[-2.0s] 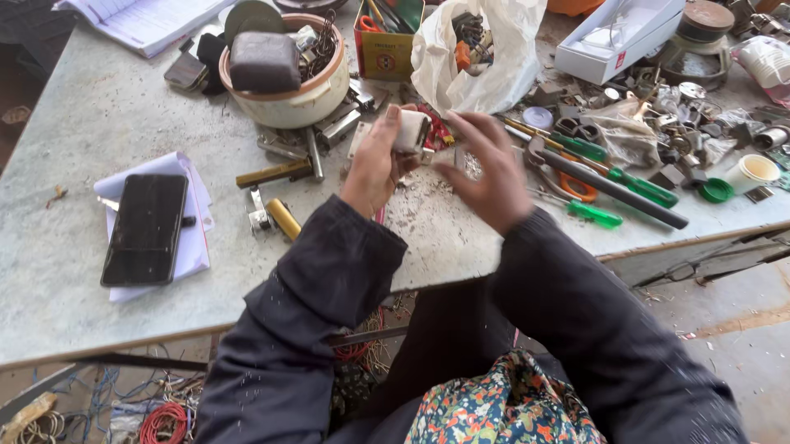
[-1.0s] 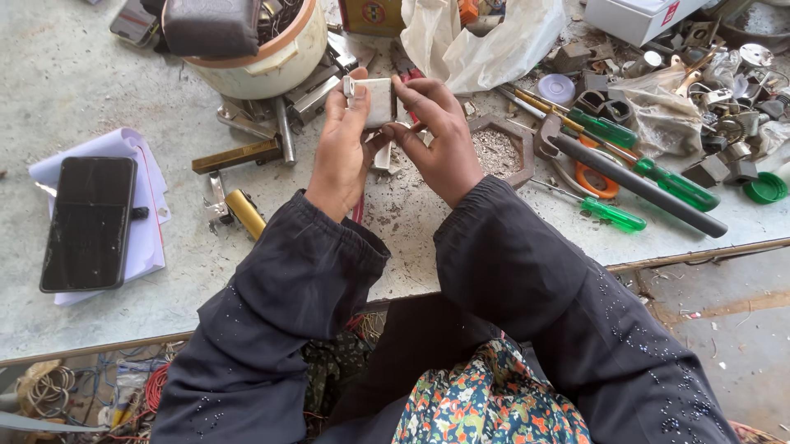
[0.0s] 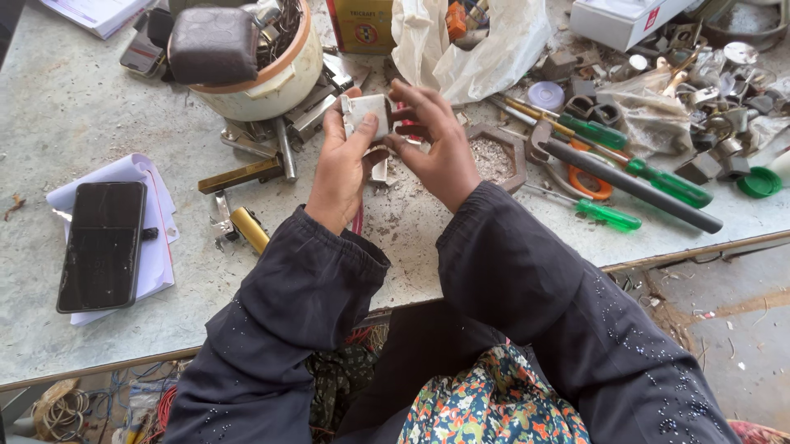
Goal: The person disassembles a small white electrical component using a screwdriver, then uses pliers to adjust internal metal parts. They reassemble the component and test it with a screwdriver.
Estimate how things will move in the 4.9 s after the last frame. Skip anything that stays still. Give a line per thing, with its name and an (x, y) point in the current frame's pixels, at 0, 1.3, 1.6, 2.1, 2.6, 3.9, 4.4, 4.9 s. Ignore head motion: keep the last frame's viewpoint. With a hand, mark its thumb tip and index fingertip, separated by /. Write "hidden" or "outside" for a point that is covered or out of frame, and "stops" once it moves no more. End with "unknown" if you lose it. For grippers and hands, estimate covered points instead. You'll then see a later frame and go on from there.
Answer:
white ceramic fuse holder: (367, 117) (370, 118) (364, 118) (360, 117) (358, 113) (436, 241) outside outside
left hand: (363, 119)/(356, 94) (380, 122)/(371, 107) (368, 120)/(358, 98) (364, 116)/(351, 93) (353, 106)/(348, 84) (432, 261)/(430, 211) (411, 436)/(429, 428) outside/(370, 436)
right hand: (389, 144)/(393, 85) (397, 145)/(395, 113) (393, 140)/(389, 120) (390, 141)/(391, 129) (390, 144)/(393, 135) outside outside/(506, 433) outside

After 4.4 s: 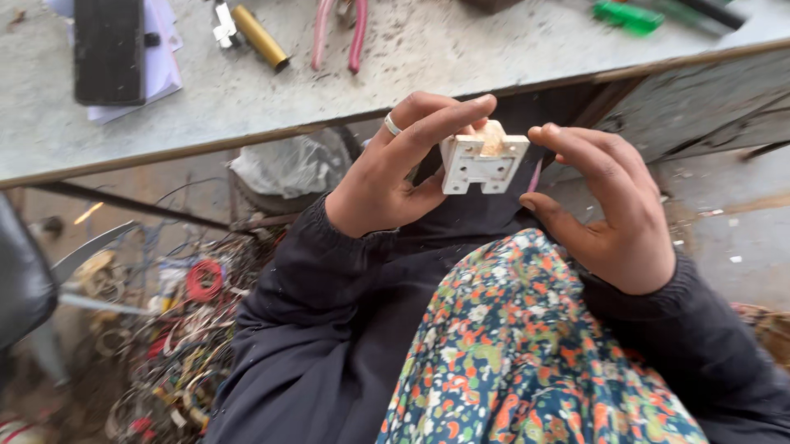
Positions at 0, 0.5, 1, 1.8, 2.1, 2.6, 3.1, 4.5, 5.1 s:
white ceramic fuse holder: (483, 160) (436, 200) (438, 201) (484, 198) (502, 207) (515, 220) (530, 227) (540, 211) (578, 222)
left hand: (456, 174)/(482, 107) (414, 212)/(426, 138) (411, 213)/(429, 139) (460, 234)/(478, 156) (478, 219)/(484, 188) (495, 221)/(490, 219) (508, 221)/(518, 223) (539, 228)/(550, 187) (567, 254)/(581, 192)
right hand: (523, 200)/(547, 125) (467, 227)/(460, 166) (464, 227)/(464, 174) (512, 207)/(496, 180) (537, 202)/(493, 203) (538, 215)/(503, 221) (557, 224)/(528, 229) (609, 251)/(616, 234) (592, 267)/(653, 213)

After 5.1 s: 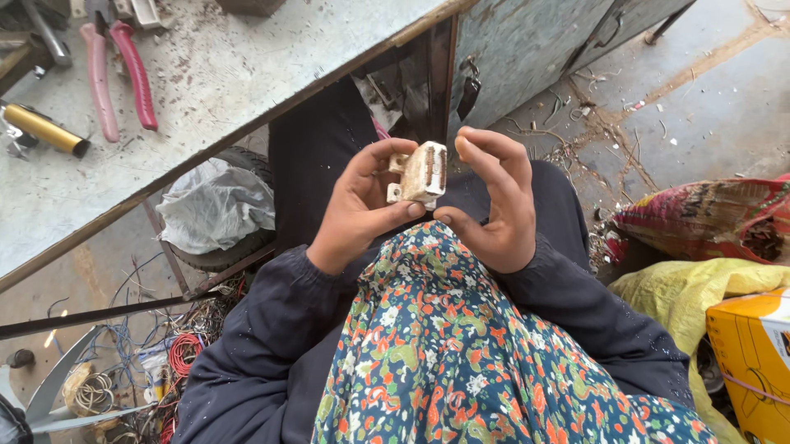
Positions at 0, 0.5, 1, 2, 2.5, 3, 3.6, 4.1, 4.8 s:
white ceramic fuse holder: (418, 174) (422, 175) (417, 170) (438, 197) (454, 194) (450, 191) (450, 197) (415, 148) (277, 103)
left hand: (418, 208)/(412, 144) (423, 204)/(415, 148) (427, 197)/(413, 148) (425, 200)/(437, 174) (420, 206)/(428, 183) (424, 211)/(423, 183) (430, 205)/(436, 181) (414, 188)/(398, 119) (263, 124)/(275, 69)
right hand: (433, 214)/(462, 143) (447, 201)/(447, 143) (452, 187)/(445, 164) (458, 206)/(462, 143) (470, 196)/(453, 152) (469, 183)/(452, 149) (473, 193)/(446, 162) (470, 128)/(443, 113) outside

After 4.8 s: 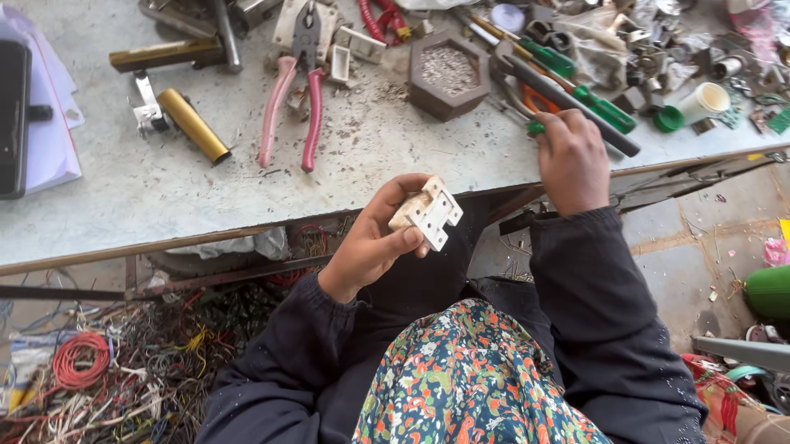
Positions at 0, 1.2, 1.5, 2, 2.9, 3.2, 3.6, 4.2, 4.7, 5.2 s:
white ceramic fuse holder: (427, 215) (383, 198) (375, 191) (369, 204) (330, 232) (330, 232) (346, 218) (341, 227) (340, 229) (337, 219)
long screwdriver with yellow-sleeved shaft: (555, 76) (565, 237) (467, 281) (458, 307) (437, 331) (441, 339) (460, 356) (475, 371) (473, 376) (475, 385)
left hand: (416, 233)/(430, 180) (345, 182)/(387, 161) (325, 179)/(382, 152) (317, 183)/(357, 154) (304, 188)/(322, 199) (306, 200)/(322, 191) (347, 197)/(353, 180) (326, 183)/(342, 186) (320, 178)/(341, 190) (315, 176)/(334, 179)
right hand: (536, 138)/(538, 118) (571, 309)/(578, 280) (508, 365)/(510, 327) (514, 376)/(512, 336) (489, 387)/(481, 350) (487, 386)/(481, 352) (509, 414)/(497, 366) (517, 407)/(507, 358) (517, 403)/(509, 354) (503, 399)/(502, 354)

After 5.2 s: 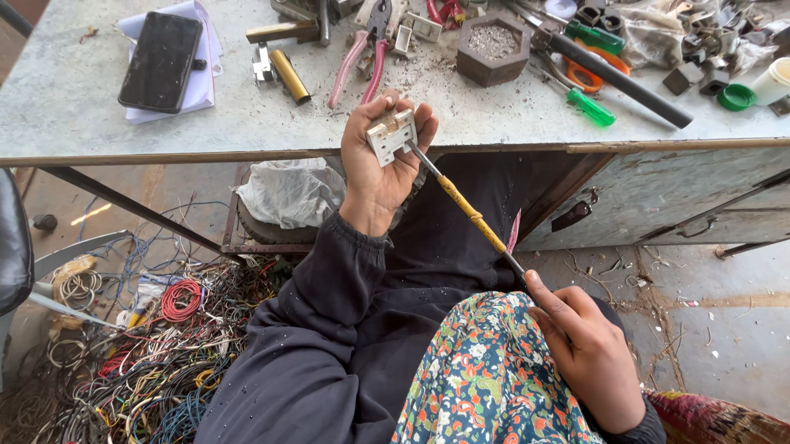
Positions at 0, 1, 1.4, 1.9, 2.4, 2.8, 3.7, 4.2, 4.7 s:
white ceramic fuse holder: (391, 136) (360, 142) (342, 141) (305, 135) (373, 139) (399, 144) (431, 181) (449, 191) (428, 184)
long screwdriver with yellow-sleeved shaft: (481, 224) (463, 219) (469, 208) (601, 53) (654, 83) stops
small green screwdriver: (576, 97) (576, 97) (576, 97) (576, 97) (580, 125) (589, 129) (481, 241) (485, 237) (484, 247)
left hand: (377, 100)/(390, 101) (286, 108)/(350, 124) (268, 115)/(329, 118) (253, 110)/(290, 111) (340, 116)/(364, 119) (365, 113)/(391, 126) (423, 155)/(430, 162) (444, 157)/(451, 171) (405, 141)/(425, 164)
right hand: (533, 316)/(531, 271) (521, 314)/(522, 276) (522, 307)/(522, 269) (641, 161)/(654, 140) (591, 126)/(599, 115) (592, 154)/(594, 142) (493, 283)/(469, 235) (504, 275)/(483, 235) (490, 276)/(483, 231)

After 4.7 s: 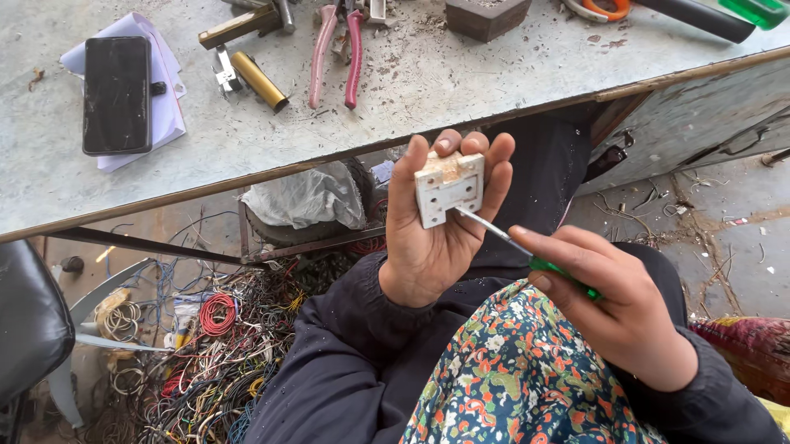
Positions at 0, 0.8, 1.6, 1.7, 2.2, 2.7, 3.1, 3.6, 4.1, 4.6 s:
white ceramic fuse holder: (449, 189) (453, 185) (449, 182) (456, 182) (457, 185) (451, 190) (424, 116) outside outside outside
small green screwdriver: (531, 255) (548, 232) (723, 279) (585, 250) (522, 242) (513, 247) (604, 162) outside outside outside
hammer with dark handle: (697, 16) (697, 16) (697, 16) (697, 16) (697, 16) (697, 16) (697, 16) (697, 16) outside outside
left hand: (412, 141)/(442, 165) (454, 164)/(452, 164) (411, 130)/(442, 160) (411, 128)/(449, 162) (409, 131)/(451, 163) (433, 134)/(457, 163) (405, 121)/(414, 89) (499, 28)/outside (503, 5)/outside outside
right hand: (538, 278)/(522, 228) (556, 274)/(539, 226) (619, 286)/(620, 238) (587, 289)/(584, 242) (530, 282)/(514, 238) (524, 286)/(508, 244) (592, 204)/(597, 162) outside (616, 18)/outside outside

